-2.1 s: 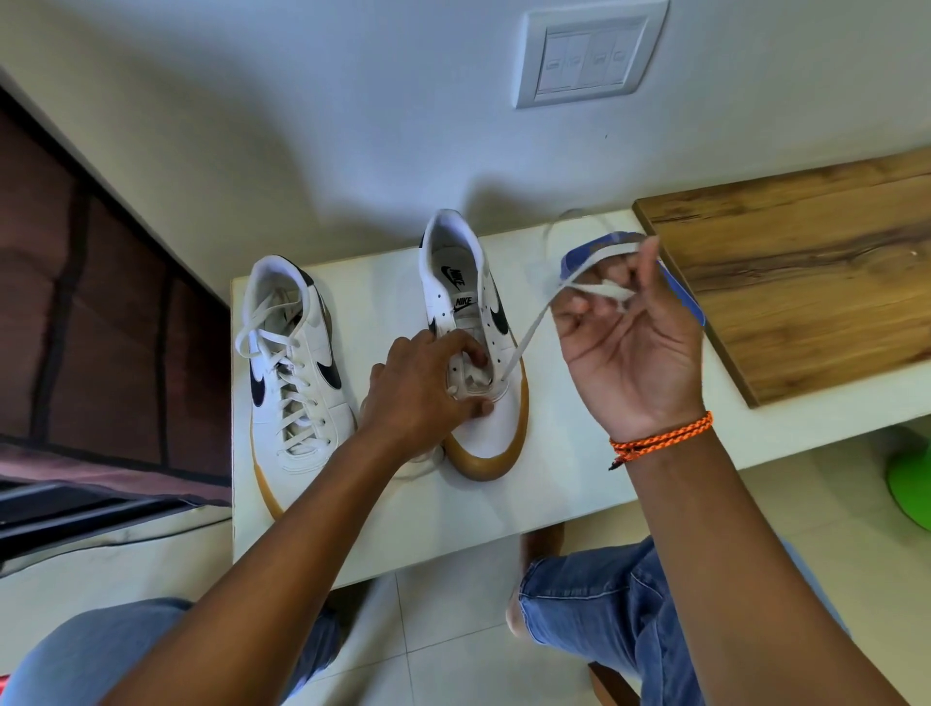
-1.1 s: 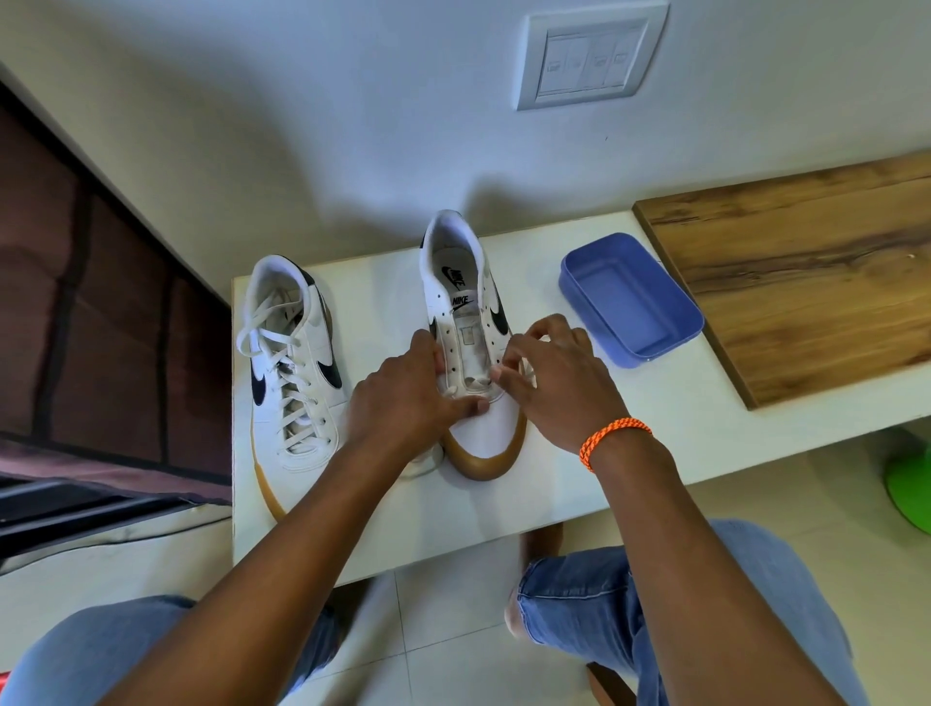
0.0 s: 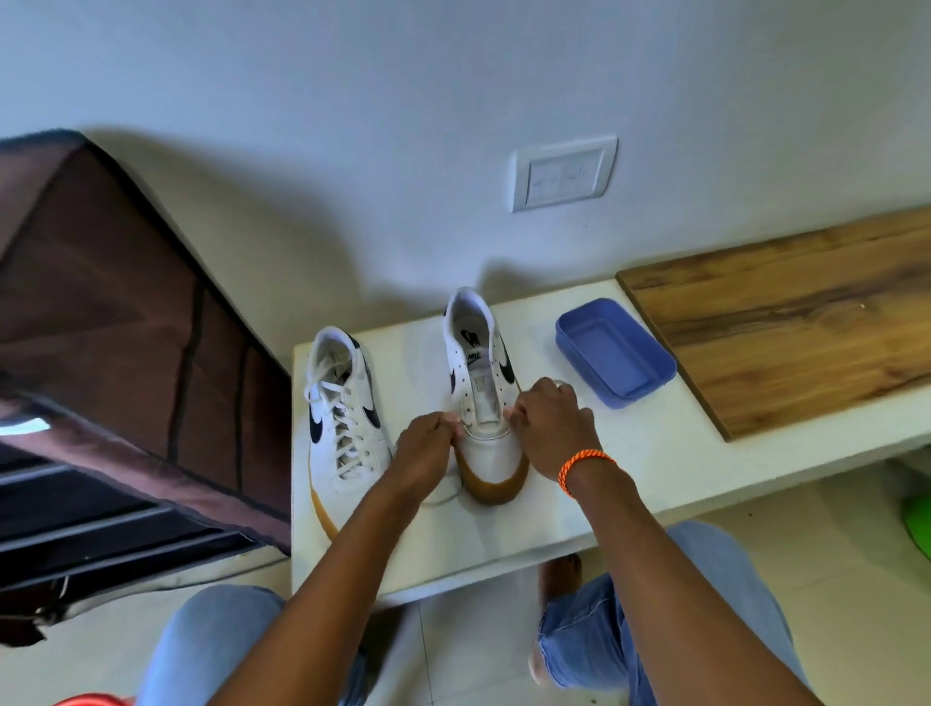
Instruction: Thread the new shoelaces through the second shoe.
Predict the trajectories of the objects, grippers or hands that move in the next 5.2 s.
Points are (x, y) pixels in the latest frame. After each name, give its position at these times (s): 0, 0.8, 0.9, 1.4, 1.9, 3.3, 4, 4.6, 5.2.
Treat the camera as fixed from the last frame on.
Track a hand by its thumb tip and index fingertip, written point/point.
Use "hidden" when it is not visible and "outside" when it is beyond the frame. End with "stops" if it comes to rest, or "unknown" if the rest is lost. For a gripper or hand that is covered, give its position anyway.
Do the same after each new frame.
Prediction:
white shoelace: (484, 432) (513, 399) (515, 399) (524, 394) (536, 358) (567, 47) outside (626, 206) (516, 428)
left hand: (443, 418)/(457, 445) (459, 347)/(489, 361) (445, 349)/(470, 359) (476, 314)/(500, 333) (478, 267)/(508, 263) unknown
right hand: (512, 407)/(518, 420) (539, 313)/(526, 330) (536, 320)/(521, 333) (517, 298)/(506, 321) (527, 231)/(515, 251) unknown

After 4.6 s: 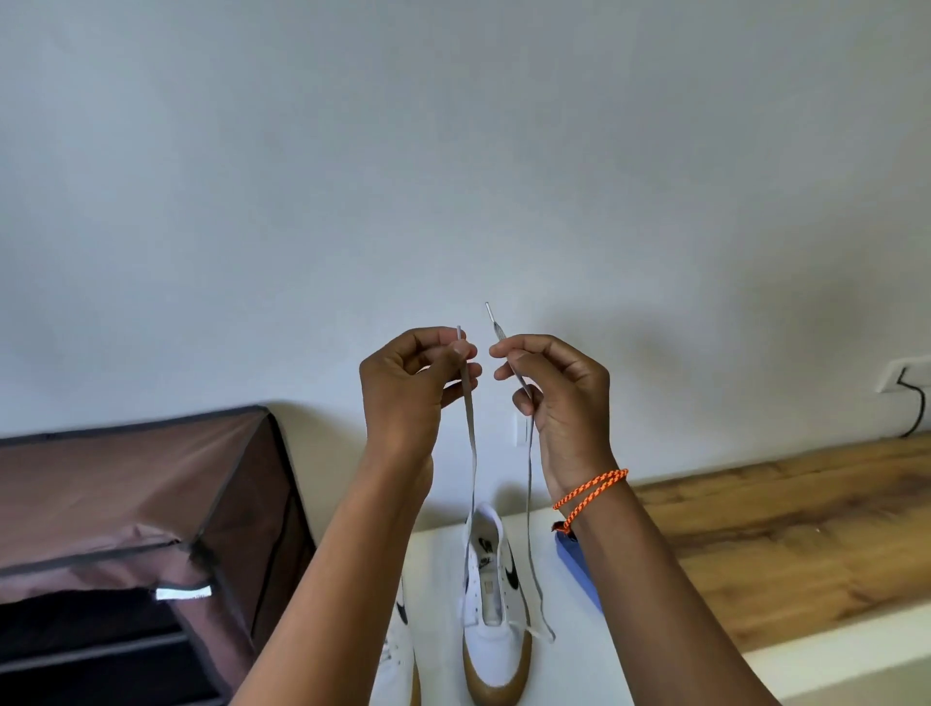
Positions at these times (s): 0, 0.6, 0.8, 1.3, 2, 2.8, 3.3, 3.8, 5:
white shoelace: (528, 495) (517, 630) (499, 639) (496, 640) (500, 544) (495, 437) (499, 412) (498, 414) (486, 637)
left hand: (456, 353)/(458, 347) (457, 586)/(475, 591) (485, 618)/(473, 627) (453, 634)/(461, 643) (473, 481)/(499, 494) (456, 300)/(485, 300) (468, 289)/(469, 278) (469, 275)/(472, 273) (456, 610)/(460, 593)
right hand: (520, 363)/(504, 360) (527, 569)/(514, 567) (509, 611)/(510, 610) (517, 624)/(521, 621) (507, 488)/(500, 504) (501, 296)/(484, 307) (497, 279)/(506, 259) (493, 276)/(485, 278) (494, 608)/(493, 608)

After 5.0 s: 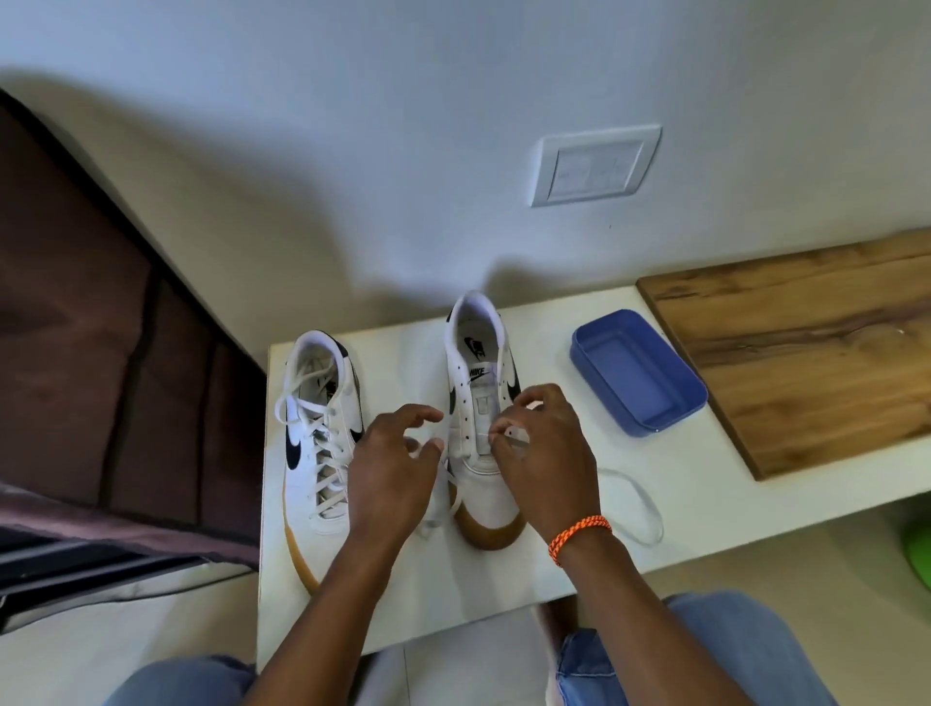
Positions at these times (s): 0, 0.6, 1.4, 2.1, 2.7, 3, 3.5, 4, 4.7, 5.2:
white shoelace: (480, 469) (475, 468) (470, 467) (462, 454) (460, 458) (455, 458) (451, 456) (464, 460) (430, 458) (421, 460)
left hand: (437, 435)/(442, 415) (459, 440)/(456, 440) (459, 444)/(457, 441) (446, 415)/(451, 422) (450, 415)/(453, 427) (425, 380)/(437, 397) (439, 389)/(443, 409) (461, 429)/(452, 447) (392, 361)/(397, 380) (394, 380)/(408, 398)
right hand: (492, 433)/(491, 434) (478, 435)/(475, 437) (471, 436)/(466, 439) (473, 442)/(485, 437) (478, 448)/(488, 445) (479, 448)/(488, 443) (479, 448)/(488, 443) (478, 449)/(487, 440) (476, 451)/(484, 444) (462, 457)/(461, 445)

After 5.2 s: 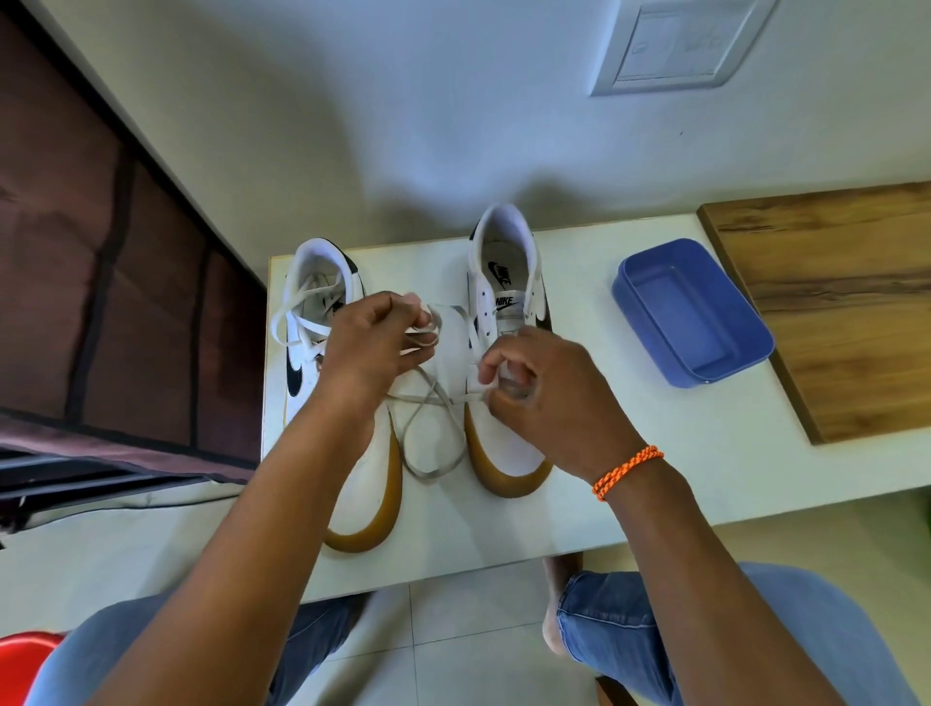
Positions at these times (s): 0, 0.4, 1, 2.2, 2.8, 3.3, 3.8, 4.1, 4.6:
white shoelace: (439, 393) (449, 401) (527, 349) (491, 383) (502, 370) (514, 377) (526, 389) stops
left hand: (411, 298)/(427, 321) (435, 333)/(436, 303) (452, 306)/(486, 285) (449, 420)/(441, 438) (501, 332)/(525, 329) (524, 338)/(519, 328) (522, 361)/(519, 360) stops
right hand: (487, 392)/(486, 379) (474, 405)/(476, 391) (601, 301)/(592, 293) (605, 291)/(596, 289) (532, 334)/(520, 325) (542, 337)/(535, 333) (541, 382)/(548, 370) (542, 380)/(547, 369) (542, 370)/(546, 365)

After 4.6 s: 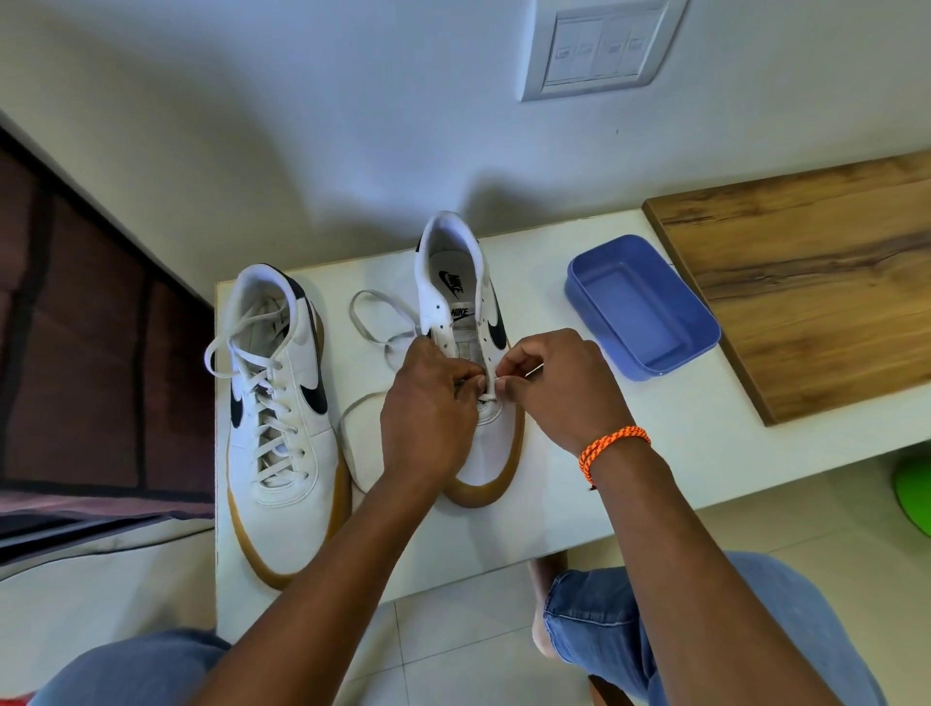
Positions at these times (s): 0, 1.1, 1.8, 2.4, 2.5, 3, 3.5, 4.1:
white shoelace: (484, 397) (470, 392) (475, 386) (480, 388) (481, 384) (477, 368) (490, 350) (506, 366)
left hand: (477, 369)/(471, 362) (504, 400)/(481, 374) (503, 400)/(480, 370) (501, 397)/(477, 368) (501, 398)/(478, 365) (498, 400)/(474, 370) (499, 402)/(472, 366) (480, 390)/(435, 343)
right hand: (496, 377)/(500, 371) (487, 375)/(498, 383) (536, 287)/(531, 328) (494, 317)/(495, 342) (510, 288)/(505, 309) (485, 365)/(491, 374) (520, 291)/(518, 316) (532, 377)/(539, 340)

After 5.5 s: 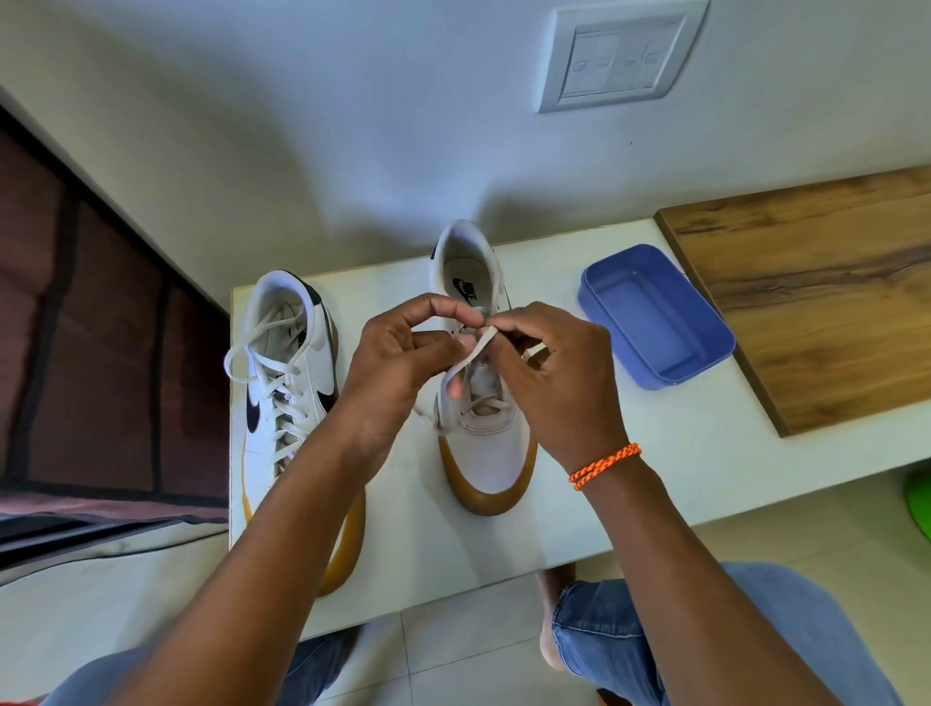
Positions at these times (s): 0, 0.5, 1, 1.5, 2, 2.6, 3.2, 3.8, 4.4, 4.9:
white shoelace: (465, 367) (490, 348) (492, 347) (491, 358) (495, 358) (504, 349) (497, 371) (480, 385) stops
left hand: (462, 334)/(475, 325) (425, 309)/(448, 315) (386, 301)/(414, 301) (430, 322)/(441, 326) (409, 369)/(425, 343) (495, 355)/(497, 376) (448, 395)/(428, 413) (470, 336)/(497, 321) (458, 338)/(486, 321) (485, 339)/(485, 337)
right hand: (489, 326)/(488, 317) (586, 289)/(576, 286) (616, 304)/(608, 299) (601, 308)/(592, 319) (614, 303)/(605, 302) (557, 290)/(528, 308) (598, 287)/(575, 295) (503, 334)/(480, 325) (510, 325)/(503, 318) (501, 338)/(509, 325)

